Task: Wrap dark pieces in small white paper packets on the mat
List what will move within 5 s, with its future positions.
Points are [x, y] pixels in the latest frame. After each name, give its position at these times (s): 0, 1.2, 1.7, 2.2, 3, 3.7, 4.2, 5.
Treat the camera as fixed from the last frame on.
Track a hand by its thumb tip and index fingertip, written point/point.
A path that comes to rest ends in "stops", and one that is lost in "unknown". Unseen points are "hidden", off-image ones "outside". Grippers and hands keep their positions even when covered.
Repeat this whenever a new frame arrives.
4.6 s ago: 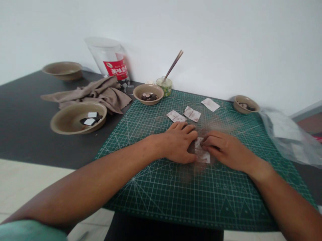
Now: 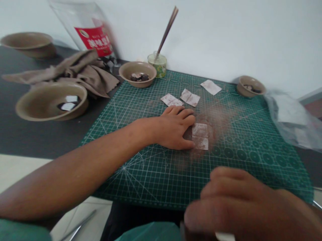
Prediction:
small dark piece: hidden [200, 128] [199, 140] [199, 132] [201, 135] [199, 128] [200, 139] [196, 142]
right hand: [208, 229]/[193, 238] [204, 132]/[203, 136] [201, 140]/[200, 145] [203, 136]/[200, 140] [202, 138]/[202, 143] [203, 134]/[200, 138] [203, 139]/[201, 145] [201, 141]/[199, 146]

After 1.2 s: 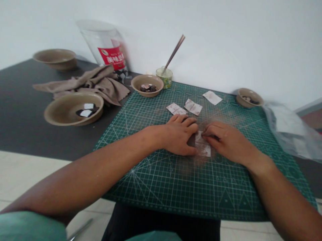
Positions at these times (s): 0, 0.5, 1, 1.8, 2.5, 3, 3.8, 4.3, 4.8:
small dark piece: [203, 136] [202, 148] [202, 140] [205, 143] [203, 136] [204, 147] [200, 149] [204, 134] [202, 147]
right hand: [207, 140]/[206, 144] [205, 147]/[204, 153] [207, 144]/[204, 148] [206, 146]/[205, 150] [206, 142]/[204, 146] [207, 147]/[205, 152] [204, 148]/[203, 153] [207, 139]/[206, 144] [206, 147]/[205, 153]

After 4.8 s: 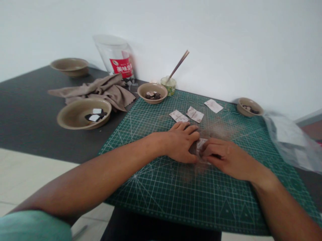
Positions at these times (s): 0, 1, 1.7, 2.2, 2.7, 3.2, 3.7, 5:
small dark piece: [201, 153] [201, 154] [201, 155] [200, 141] [205, 142] [204, 154] [199, 150] [202, 146]
right hand: [205, 153]/[204, 159] [205, 156]/[203, 160] [204, 154]/[203, 158] [205, 145]/[203, 149] [207, 145]/[207, 149] [207, 155]/[206, 160] [204, 151]/[202, 155] [204, 148]/[202, 151]

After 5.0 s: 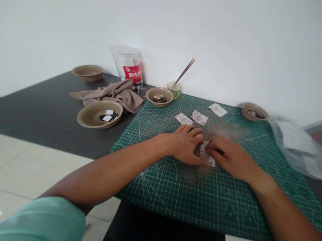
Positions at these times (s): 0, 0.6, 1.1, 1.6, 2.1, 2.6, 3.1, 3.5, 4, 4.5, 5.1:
small dark piece: [207, 149] [211, 150] [203, 156] [207, 145] [211, 153] [203, 151] [211, 146] [212, 155] [204, 159] [209, 145] [204, 154]
right hand: [209, 151]/[207, 154] [212, 152]/[212, 156] [209, 156]/[205, 159] [212, 150]/[210, 154] [212, 155]/[210, 159] [210, 153]/[206, 157] [214, 151]/[214, 155] [213, 159]/[214, 163] [211, 160]/[209, 164] [213, 150]/[212, 154] [211, 152]/[210, 156]

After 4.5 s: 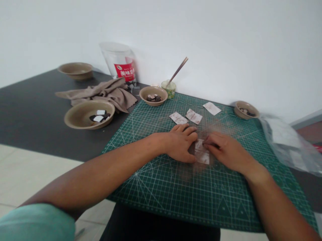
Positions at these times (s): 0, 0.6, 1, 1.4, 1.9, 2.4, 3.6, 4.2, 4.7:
small dark piece: [204, 144] [199, 153] [200, 142] [204, 149] [204, 151] [198, 151] [200, 148] [201, 142] [202, 149]
right hand: [207, 149]/[206, 153] [206, 150]/[205, 155] [205, 148]/[202, 151] [209, 152]/[207, 156] [205, 151]/[206, 155] [202, 151]/[200, 155] [203, 151]/[201, 155] [205, 146]/[204, 149] [204, 149]/[204, 153]

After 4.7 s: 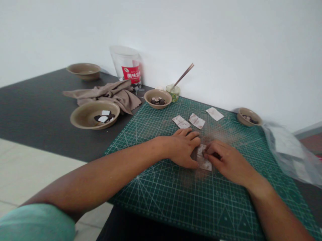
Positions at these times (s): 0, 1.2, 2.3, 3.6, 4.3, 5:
small dark piece: [204, 153] [204, 164] [202, 160] [207, 149] stops
right hand: [206, 154]/[206, 157] [207, 164]/[207, 168] [206, 161]/[206, 165] [208, 153]/[209, 157] [208, 151]/[209, 153] [207, 154]/[208, 157]

